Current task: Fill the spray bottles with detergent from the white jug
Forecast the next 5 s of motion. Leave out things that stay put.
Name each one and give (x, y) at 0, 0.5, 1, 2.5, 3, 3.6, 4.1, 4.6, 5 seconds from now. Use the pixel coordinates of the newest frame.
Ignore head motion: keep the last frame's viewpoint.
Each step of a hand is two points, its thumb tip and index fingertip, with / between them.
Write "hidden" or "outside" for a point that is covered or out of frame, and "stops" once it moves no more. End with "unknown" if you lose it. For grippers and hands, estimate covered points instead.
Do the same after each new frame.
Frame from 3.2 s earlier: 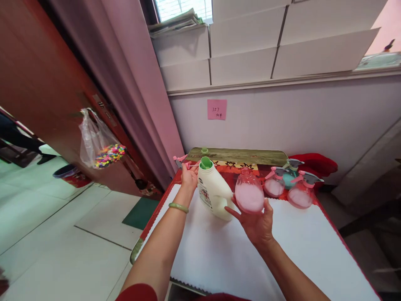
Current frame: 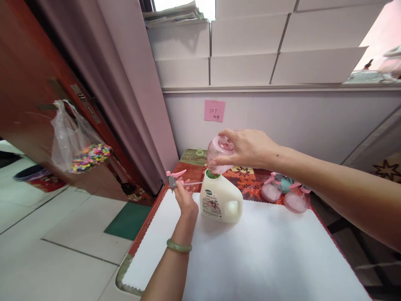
pink translucent spray bottle: (220, 153) (221, 150) (222, 153) (263, 214) (246, 213) (246, 219) (247, 216) (246, 217) (236, 222)
pink and grey trigger spray head: (175, 178) (142, 181) (138, 175) (171, 163) (206, 170) (203, 166) (216, 169) (217, 172) (206, 173)
left hand: (177, 180)/(182, 179) (149, 181)/(155, 181) (138, 180)/(150, 181) (172, 170)/(180, 166) (207, 178)/(214, 177) (206, 175)/(210, 180) (219, 179)/(224, 180) (220, 183)/(232, 184) (212, 189)/(220, 185)
right hand: (212, 162)/(220, 142) (214, 161)/(222, 140) (217, 162)/(224, 142) (273, 224)/(270, 200) (244, 235)/(262, 204) (237, 237)/(264, 207) (233, 232)/(266, 210) (261, 207)/(236, 213) (231, 255)/(256, 207)

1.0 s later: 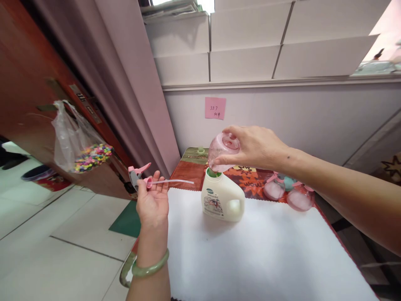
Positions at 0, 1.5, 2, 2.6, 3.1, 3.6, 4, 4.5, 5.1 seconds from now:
pink translucent spray bottle: (223, 150) (265, 213) (248, 212) (248, 218) (249, 215) (248, 216) (238, 221) (232, 226) (229, 223)
pink and grey trigger spray head: (138, 175) (171, 162) (206, 169) (203, 165) (217, 167) (218, 170) (207, 172) (197, 178) (194, 179)
left hand: (139, 179)/(150, 180) (172, 169)/(180, 165) (207, 176)/(214, 175) (207, 174)/(211, 179) (219, 178)/(225, 179) (221, 182)/(233, 183) (212, 188)/(221, 184) (202, 188)/(214, 183) (202, 187)/(212, 183)
right hand: (217, 160)/(224, 140) (276, 224)/(273, 198) (246, 235)/(265, 203) (239, 236)/(267, 206) (235, 231)/(269, 210) (263, 206)/(238, 212) (233, 255)/(259, 206) (262, 221)/(225, 217) (250, 223)/(219, 219)

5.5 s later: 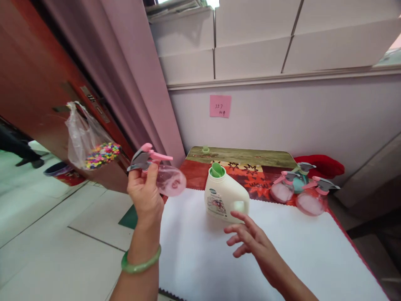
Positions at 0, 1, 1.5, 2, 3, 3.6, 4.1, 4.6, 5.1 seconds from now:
pink translucent spray bottle: (169, 180) (194, 165) stops
pink and grey trigger spray head: (144, 157) hidden hidden hidden hidden hidden hidden hidden (205, 172)
pink translucent spray bottle: (311, 201) (311, 201) (312, 198) (332, 210) (245, 257) (248, 231) (254, 224) (257, 218) (253, 184)
pink and grey trigger spray head: (323, 184) (323, 184) (322, 184) (373, 199) (219, 190) (218, 180) (216, 172) (110, 156) (148, 186)
right hand: (238, 224)/(231, 213) (291, 215)/(286, 217) (299, 197)/(331, 197) (309, 209)/(348, 203) (265, 230)/(220, 248) (264, 216)/(228, 231) (235, 244)/(269, 211) (248, 237)/(266, 208) (249, 202)/(262, 173)

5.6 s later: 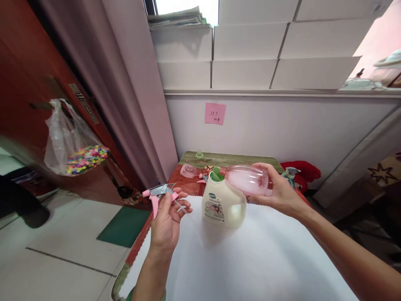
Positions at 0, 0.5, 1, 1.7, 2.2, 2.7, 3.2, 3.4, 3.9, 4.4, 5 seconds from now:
pink translucent spray bottle: (247, 180) (244, 177) (241, 174) (239, 171) (235, 164) (227, 154) (222, 153) (223, 153) (223, 152) (224, 152) (228, 151)
pink and grey trigger spray head: (159, 193) (159, 195) (158, 195) (157, 197) (158, 197) (159, 197) (162, 197) (162, 197) (165, 196) (166, 196) (168, 195)
left hand: (171, 191)/(178, 190) (171, 193)/(175, 192) (171, 194)/(173, 194) (171, 194)/(173, 195) (172, 195)/(174, 196) (173, 196)/(175, 196) (174, 196)/(178, 196) (175, 196)/(177, 196) (177, 196)/(179, 195) (179, 196)/(181, 196) (180, 195)/(183, 196)
right hand: (250, 197)/(253, 168) (253, 193)/(250, 164) (252, 189)/(245, 160) (249, 184)/(238, 155) (246, 177)/(231, 148) (232, 166)/(219, 138) (226, 164)/(214, 138) (227, 163)/(214, 137) (228, 161)/(214, 135) (228, 159)/(214, 135) (232, 160)/(220, 134)

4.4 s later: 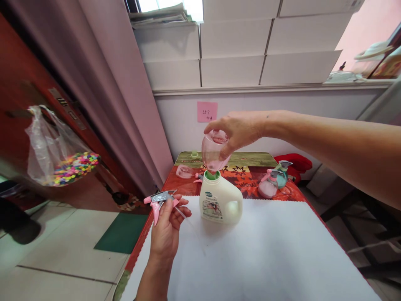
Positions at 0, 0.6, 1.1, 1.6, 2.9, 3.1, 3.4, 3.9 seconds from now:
pink translucent spray bottle: (216, 150) (220, 149) (239, 155) (261, 224) (250, 226) (245, 231) (241, 232) (234, 237)
pink and grey trigger spray head: (160, 199) (162, 199) (154, 190) (158, 180) (205, 190) (202, 192) (197, 192) (184, 196)
left hand: (173, 198)/(176, 198) (175, 197)/(178, 198) (166, 185)/(172, 186) (168, 171)/(177, 173) (218, 194)/(230, 190) (217, 197)/(227, 192) (210, 197)/(220, 191) (199, 202)/(210, 195)
right hand: (220, 158)/(205, 134) (224, 158)/(211, 133) (247, 172)/(243, 143) (270, 248)/(271, 205) (267, 222)/(238, 222) (262, 216)/(227, 243) (233, 270)/(254, 216) (260, 254)/(232, 215)

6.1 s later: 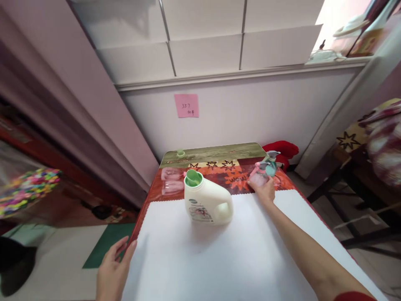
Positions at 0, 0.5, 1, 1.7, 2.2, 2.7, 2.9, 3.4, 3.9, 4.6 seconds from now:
pink translucent spray bottle: (258, 179) (260, 198) (237, 290) outside (232, 272) (258, 216) (248, 196) (225, 183) (222, 178) (218, 173)
pink and grey trigger spray head: (261, 166) (269, 170) (198, 291) outside (160, 287) (149, 244) (166, 252) (167, 253) (167, 254) (169, 251)
right hand: (250, 181)/(266, 176) (254, 208)/(265, 186) (265, 269)/(226, 248) outside/(242, 244) outside/(242, 256) (268, 239)/(270, 205) (256, 213)/(259, 184) (225, 195)/(233, 167) (225, 190)/(229, 163) (217, 185)/(219, 154)

